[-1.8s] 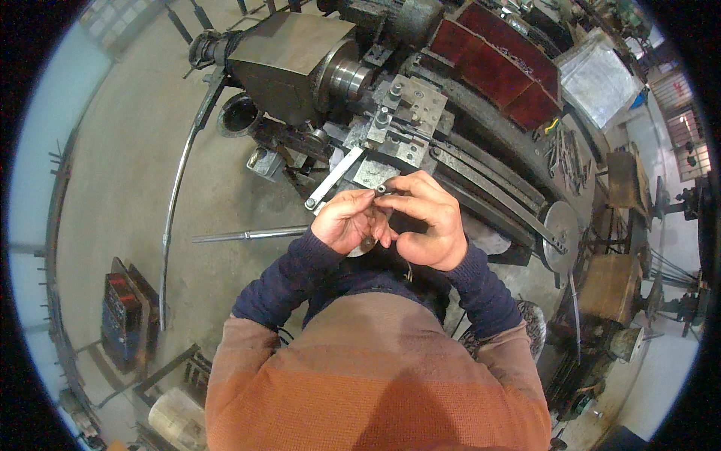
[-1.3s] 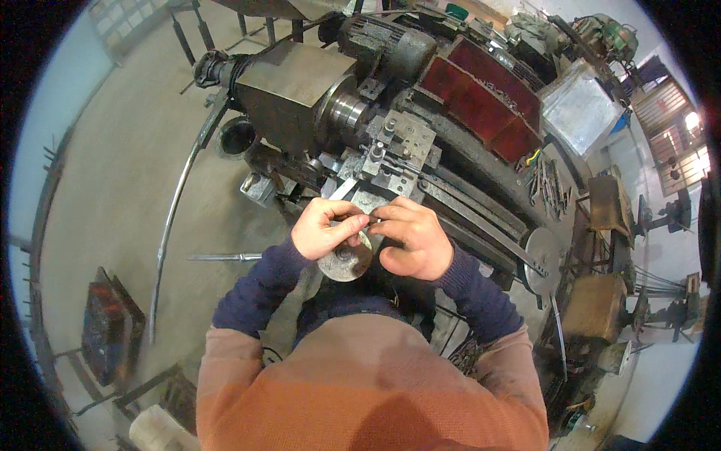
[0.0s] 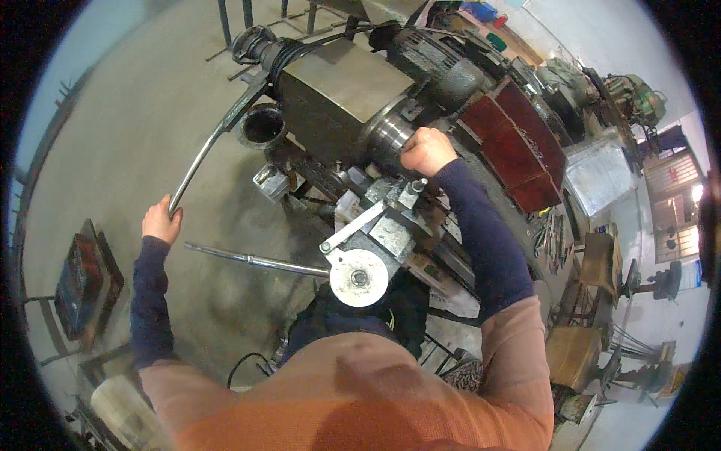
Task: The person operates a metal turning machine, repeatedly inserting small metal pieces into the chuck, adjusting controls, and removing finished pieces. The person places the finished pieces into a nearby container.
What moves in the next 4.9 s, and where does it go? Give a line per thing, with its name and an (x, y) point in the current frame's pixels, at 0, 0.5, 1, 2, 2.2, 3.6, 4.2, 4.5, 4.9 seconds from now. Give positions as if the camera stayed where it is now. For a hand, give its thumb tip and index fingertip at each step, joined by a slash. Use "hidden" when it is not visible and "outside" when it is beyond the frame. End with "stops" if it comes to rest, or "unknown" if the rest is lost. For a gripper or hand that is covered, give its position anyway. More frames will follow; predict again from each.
long steel collet lever: (194, 169) (148, 143) (185, 132) (185, 132) (185, 132) (185, 132) (185, 132) (185, 132) (174, 158)
carriage feed lever with grey disc: (541, 370) (541, 370) (541, 370) (519, 366) (513, 368) (555, 362) stops
steel tool carriage with tool posts: (408, 203) (408, 203) (408, 203) (423, 189) (428, 187) stops
left hand: (177, 210)/(169, 203) (142, 154)/(142, 144) (258, 173)/(259, 170) (183, 231)/(181, 228) (187, 220)/(187, 214) (253, 175)/(248, 168) (258, 178)/(254, 174) (248, 168)/(243, 161) (153, 174)/(146, 183)
right hand: (408, 157)/(410, 152) (408, 156)/(413, 152) (522, 264)/(523, 248) (506, 384)/(511, 386) (499, 385)/(505, 387) (506, 362)/(520, 357) (538, 329)/(542, 320) (516, 230)/(518, 210) (405, 153)/(405, 147)

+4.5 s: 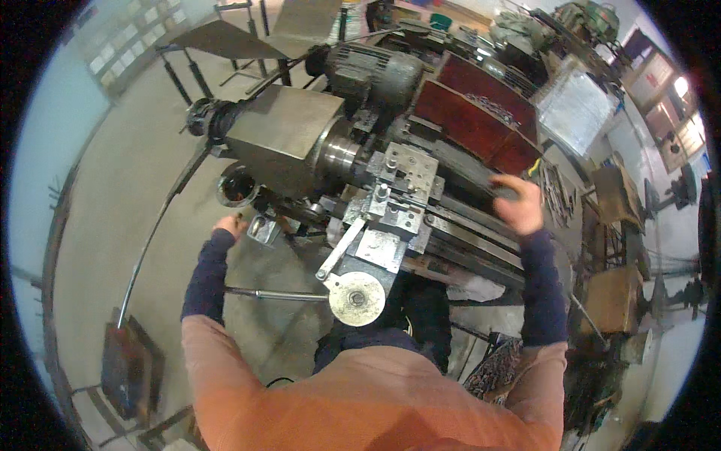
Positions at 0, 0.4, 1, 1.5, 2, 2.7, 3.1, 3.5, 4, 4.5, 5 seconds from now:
small hollow metal sleeve: hidden hidden hidden hidden hidden (529, 343) (456, 287) (447, 280) (441, 277) (440, 278) (428, 285)
long steel collet lever: (161, 214) (168, 234) (192, 236) (190, 248) stops
left hand: (242, 223)/(236, 217) (159, 252)/(155, 260) (199, 262)/(184, 256) (274, 248)/(276, 230) (307, 231)/(313, 214) (336, 260)/(343, 244) (446, 276)/(448, 293) (436, 270)/(447, 291) (430, 268)/(440, 289) (430, 274)/(433, 286) (429, 293)/(421, 288)
right hand: (500, 203)/(495, 181) (367, 166)/(367, 160) (505, 123)/(503, 99) (582, 321)/(586, 308) (502, 403)/(509, 404) (518, 366)/(529, 345) (466, 332)/(465, 297) (460, 322)/(455, 288) (454, 319)/(445, 288) (450, 317)/(442, 288) (440, 319)/(432, 295)

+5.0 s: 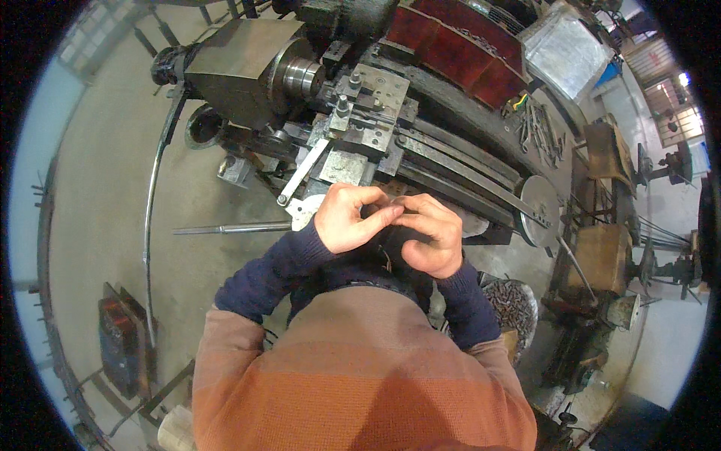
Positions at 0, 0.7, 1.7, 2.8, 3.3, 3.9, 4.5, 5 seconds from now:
long steel collet lever: (151, 194) (151, 194) (151, 194) (151, 194) (146, 195) (108, 181) (122, 151) (122, 151)
carriage feed lever with grey disc: (577, 267) (577, 267) (577, 267) (577, 267) (577, 267) (577, 267) (577, 267) (568, 249)
steel tool carriage with tool posts: (367, 109) (367, 109) (367, 109) (367, 109) (367, 109) (367, 109) (367, 109) (380, 122)
left hand: (395, 213)/(387, 209) (392, 216)/(390, 207) (374, 200)/(388, 206) (258, 146)/(261, 137) (152, 235)/(144, 231) (115, 209)/(114, 204) (224, 170)/(224, 165) (185, 206)/(182, 201)
right hand: (410, 244)/(398, 215) (410, 250)/(398, 224) (399, 244)/(391, 213) (352, 121)/(332, 112) (335, 90)/(328, 85) (335, 88)/(334, 85) (505, 172)/(500, 155) (566, 262)/(573, 255)

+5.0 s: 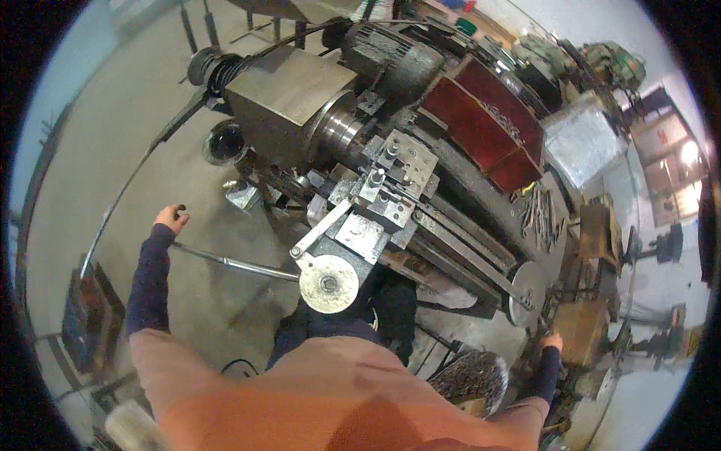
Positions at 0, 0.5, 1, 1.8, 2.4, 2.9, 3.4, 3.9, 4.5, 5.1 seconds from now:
long steel collet lever: (127, 184) (127, 184) (127, 184) (127, 184) (127, 184) (127, 184) (127, 184) (127, 184) (131, 188) (150, 218)
cross-slide lever with pale disc: (237, 264) (236, 267) (238, 264) (268, 239) (272, 229) (275, 229) (259, 225) stops
carriage feed lever with grey disc: (545, 327) (530, 341) (516, 347) (530, 341) (515, 346) (545, 337) (546, 359) stops
steel tool carriage with tool posts: (393, 180) (392, 179) (391, 177) (397, 171) (400, 164) (400, 167) (408, 162) stops
left hand: (187, 217)/(184, 210) (169, 242)/(173, 241) (172, 234)/(174, 227) (217, 184)/(219, 186) (226, 167)/(224, 166) (231, 166)/(228, 168) (238, 187)/(227, 183) (236, 198)/(229, 193) (128, 194)/(125, 200) (220, 185)/(228, 180)
right hand: (541, 338)/(549, 331) (521, 356)/(527, 357) (502, 367)/(506, 367) (524, 354)/(529, 359) (503, 363)/(508, 369) (541, 337)/(545, 339) (493, 358)/(504, 353) (522, 317)/(529, 306) (356, 152)/(362, 140) (373, 189)/(362, 168)

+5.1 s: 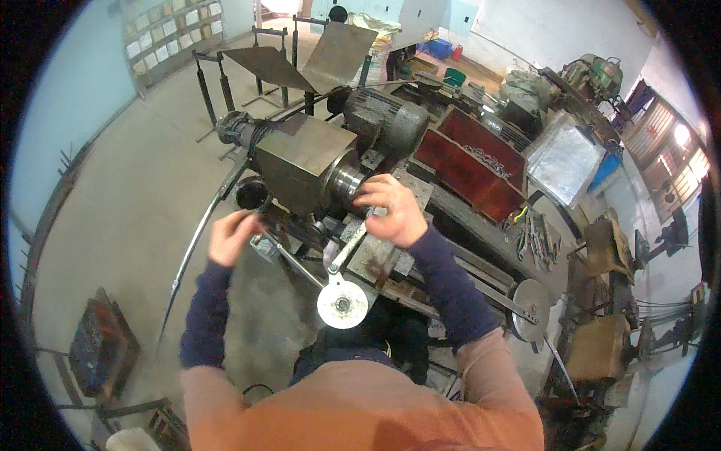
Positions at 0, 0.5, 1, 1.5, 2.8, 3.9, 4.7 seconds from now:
long steel collet lever: (196, 237) (196, 237) (196, 237) (197, 230) (176, 204) stops
carriage feed lever with grey disc: (562, 368) (562, 368) (562, 368) (562, 368) (562, 368) (529, 371) (558, 364)
left hand: (252, 219)/(257, 217) (360, 222)/(359, 232) (332, 215)/(331, 213) (183, 262)/(176, 259) (242, 235)/(241, 230) (253, 220)/(245, 216) (260, 222)/(255, 223)
right hand: (373, 218)/(363, 202) (366, 255)/(360, 236) (362, 227)/(352, 216) (367, 202)/(365, 199) (495, 267)/(495, 243) (521, 390)/(526, 396) (552, 362)/(562, 360)

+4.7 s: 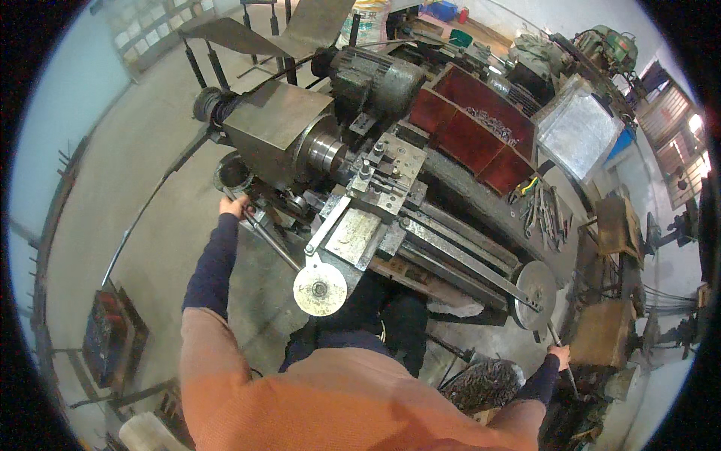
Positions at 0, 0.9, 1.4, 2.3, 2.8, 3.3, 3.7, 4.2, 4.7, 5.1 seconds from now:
long steel collet lever: (149, 200) (149, 200) (142, 205) (163, 244) (176, 221) stops
carriage feed lever with grey disc: (561, 355) (555, 370) stops
left hand: (247, 198)/(242, 199) (253, 223)/(247, 221) (168, 183)/(162, 174) (205, 222)/(193, 214) (364, 246)/(368, 261) (369, 252)/(377, 268) (373, 248)/(380, 267) (302, 230)/(309, 232) (283, 217)/(282, 203) (274, 213)/(276, 202)
right hand: (556, 349)/(565, 348) (533, 339)/(538, 329) (379, 174)/(370, 154) (359, 212)/(355, 197) (380, 282)/(375, 269) (384, 287)/(380, 272) (383, 283)/(382, 270) (488, 155)/(495, 126) (531, 361)/(545, 349) (472, 422)/(477, 421)

